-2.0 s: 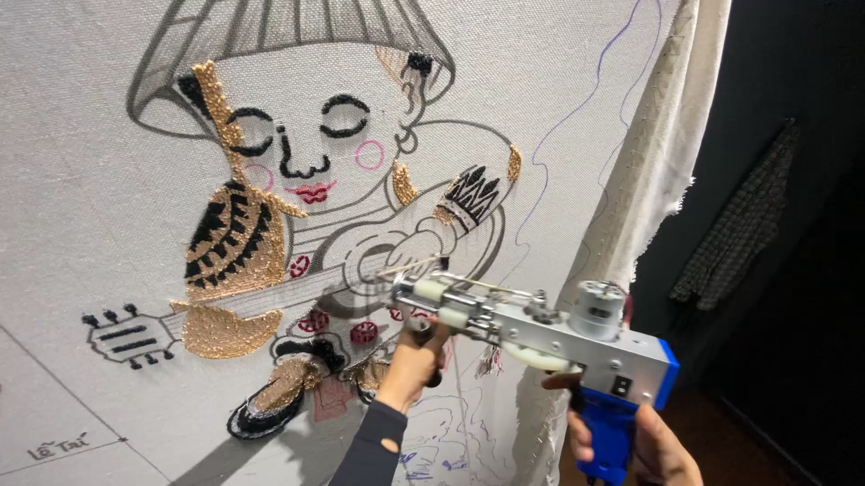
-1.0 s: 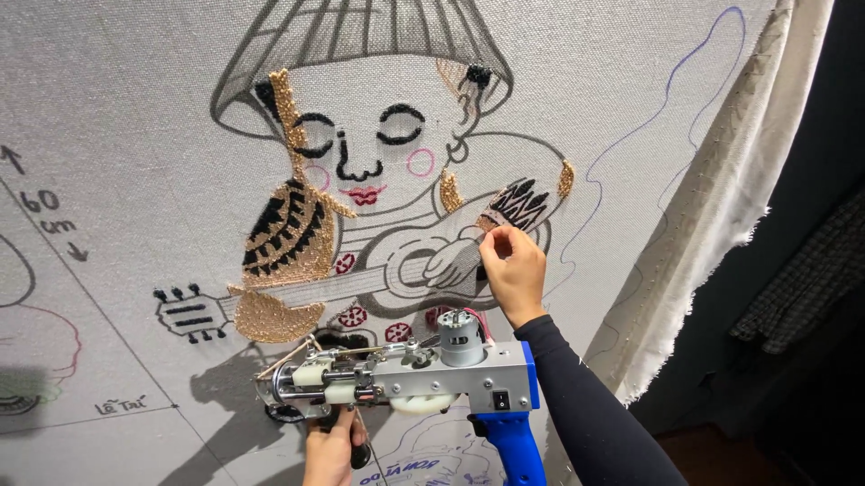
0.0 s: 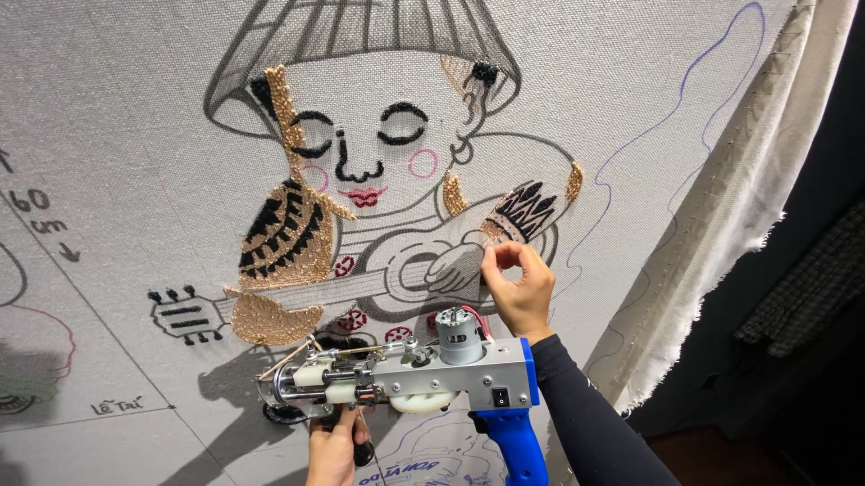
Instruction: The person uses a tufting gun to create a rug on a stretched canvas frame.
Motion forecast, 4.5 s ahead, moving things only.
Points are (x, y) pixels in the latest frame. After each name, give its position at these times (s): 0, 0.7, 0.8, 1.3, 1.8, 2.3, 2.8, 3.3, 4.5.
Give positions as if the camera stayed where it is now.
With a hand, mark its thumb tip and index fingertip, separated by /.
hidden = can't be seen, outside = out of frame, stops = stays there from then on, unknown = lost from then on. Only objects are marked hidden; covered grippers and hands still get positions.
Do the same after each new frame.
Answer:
silver tufting gun with blue handle: (424, 378) (424, 384) (424, 386) (424, 392) (428, 393) (430, 401) stops

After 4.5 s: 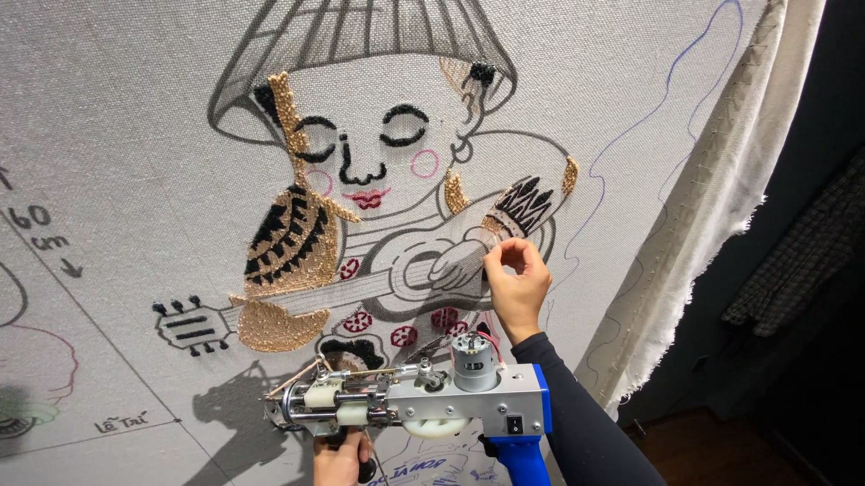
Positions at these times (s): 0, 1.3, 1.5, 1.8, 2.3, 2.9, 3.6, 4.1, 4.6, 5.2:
silver tufting gun with blue handle: (435, 404) (444, 403) (445, 402) (445, 407) (432, 403) (430, 400) (433, 400) (435, 412) (431, 420) (451, 429)
left hand: (359, 417)/(362, 417) (359, 430)/(365, 437) (361, 430)/(366, 434) (357, 434)/(361, 435) (351, 431)/(352, 433) (351, 422)/(353, 421) (354, 418)/(355, 417) (353, 426)/(351, 425) (349, 437)/(347, 433) (365, 440)/(366, 444)
right hand: (493, 249)/(499, 248) (491, 278)/(491, 277) (491, 280)/(492, 279) (488, 281)/(489, 279) (480, 265)/(489, 245) (466, 268)/(481, 236) (469, 261)/(480, 252) (486, 271)/(485, 261) (465, 288)/(452, 301) (481, 337)/(479, 305)

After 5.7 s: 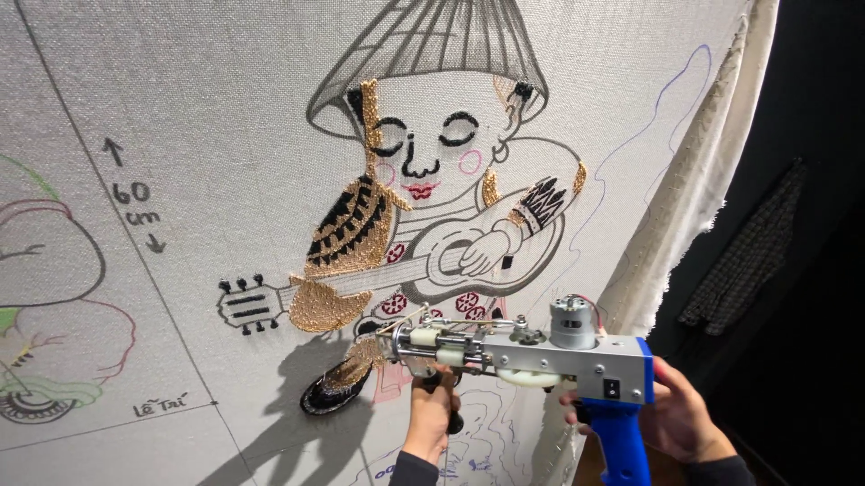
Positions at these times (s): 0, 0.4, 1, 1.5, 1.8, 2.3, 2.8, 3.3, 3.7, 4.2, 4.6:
silver tufting gun with blue handle: (535, 360) (611, 361) (686, 351) (677, 338) (665, 331) (652, 327) (648, 324) (638, 319) (610, 305) (595, 290) (593, 286)
left hand: (450, 375)/(448, 374) (511, 342)/(511, 347) (587, 318)/(585, 311) (579, 306)/(577, 311) (567, 311)/(566, 317) (563, 309)/(556, 319) (561, 307)/(552, 316) (555, 301)/(548, 311) (536, 289)/(530, 297) (523, 275)/(515, 285) (523, 271)/(514, 283)
right hand: (645, 358)/(574, 368) (656, 420)/(634, 414) (706, 419)/(686, 415) (692, 400)/(672, 402) (677, 392)/(657, 394) (665, 385)/(642, 388) (664, 380)/(638, 385) (651, 373)/(624, 377) (614, 352)/(590, 355) (593, 335)/(574, 343) (591, 330)/(572, 339)

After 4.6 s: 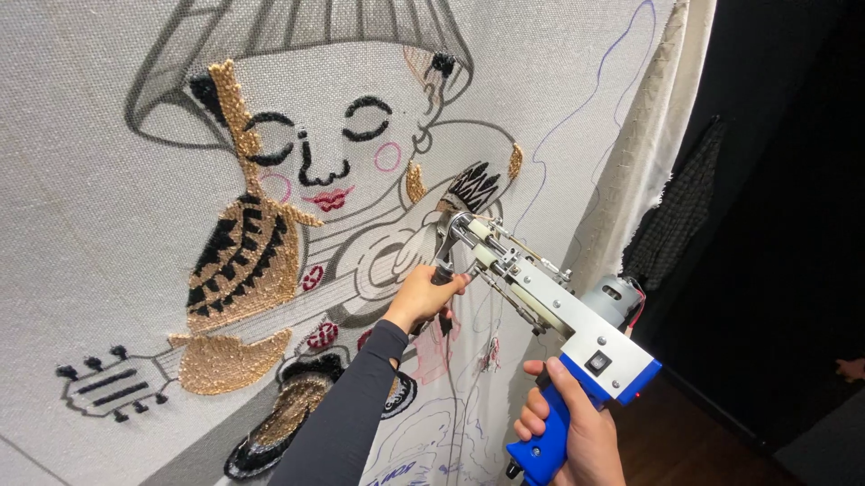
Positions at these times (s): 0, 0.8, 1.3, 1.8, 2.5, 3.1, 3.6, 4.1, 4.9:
silver tufting gun with blue handle: (549, 297) (551, 298) (574, 312) (612, 339) (595, 335) (586, 326) (566, 313) (544, 306) (570, 307)
left hand: (467, 280)/(458, 294) (468, 278)/(461, 290) (492, 293)/(484, 273) (518, 315)/(521, 321) (509, 324)/(505, 326) (502, 318)/(498, 317) (487, 302)/(486, 304) (461, 291)/(469, 292) (494, 292)/(486, 279)
right hand: (553, 363)/(532, 372) (556, 363)/(536, 374) (586, 386)/(552, 377) (628, 435)/(592, 410) (614, 430)/(577, 406) (603, 418)/(570, 395) (578, 402)/(548, 381) (549, 388)/(533, 380) (585, 397)/(555, 375)

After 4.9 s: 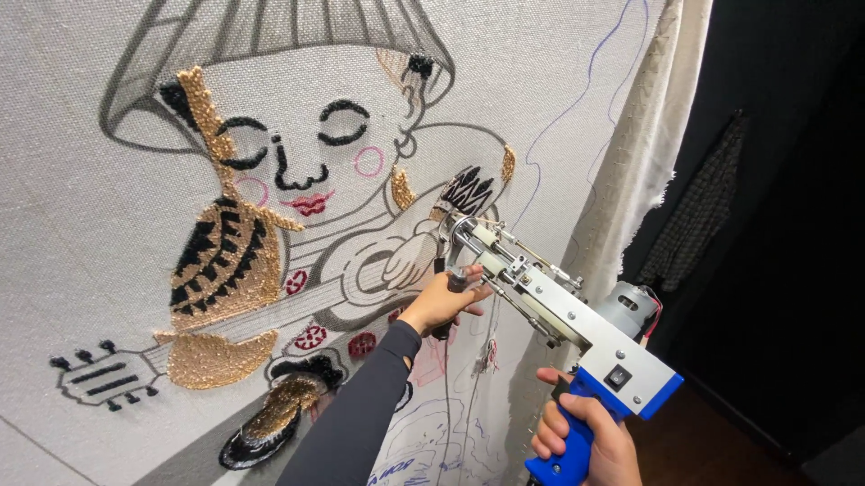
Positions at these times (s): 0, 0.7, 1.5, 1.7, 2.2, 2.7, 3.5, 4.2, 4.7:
silver tufting gun with blue handle: (561, 305) (591, 329) (578, 323) (572, 317) (541, 299) (537, 292) (580, 308) (634, 314) (633, 314)
left hand: (486, 290)/(480, 276) (508, 318)/(506, 317) (498, 315)/(496, 316) (495, 311)/(491, 310) (466, 289)/(465, 289) (465, 277)/(465, 278) (491, 292)/(491, 275) (449, 223)/(467, 227) (472, 249)/(473, 260)
right hand: (569, 396)/(543, 373) (610, 431)/(573, 402) (596, 422)/(561, 395) (588, 413)/(555, 387) (548, 388)/(522, 365) (541, 375)/(527, 367) (599, 400)/(563, 373) (658, 416)/(614, 382) (657, 414)/(616, 381)

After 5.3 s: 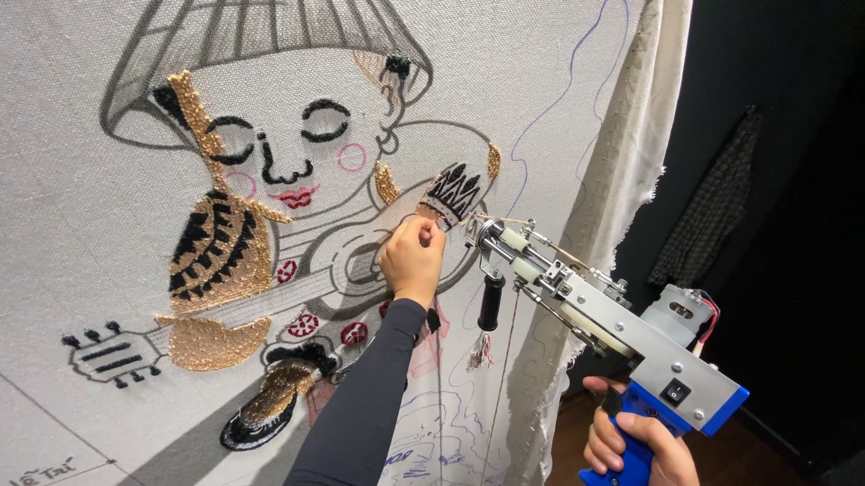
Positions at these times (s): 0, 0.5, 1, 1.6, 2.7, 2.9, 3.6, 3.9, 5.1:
silver tufting gun with blue handle: (605, 317) (596, 319) (594, 320) (594, 320) (595, 324) (595, 325) (592, 328) (591, 329) (579, 322)
left hand: (434, 229)/(430, 229) (433, 233)/(422, 229) (431, 233)/(426, 233) (435, 230)/(428, 232) (446, 228)/(438, 224) (445, 228)/(442, 221) (441, 235)/(433, 239) (441, 230)/(431, 238) (496, 317)/(498, 324)
right hand: (624, 418)/(589, 385) (613, 416)/(580, 385) (609, 415)/(579, 384) (610, 418)/(579, 386) (613, 420)/(582, 389) (614, 421)/(583, 389) (615, 425)/(582, 392) (616, 429)/(581, 395) (596, 422)/(566, 391)

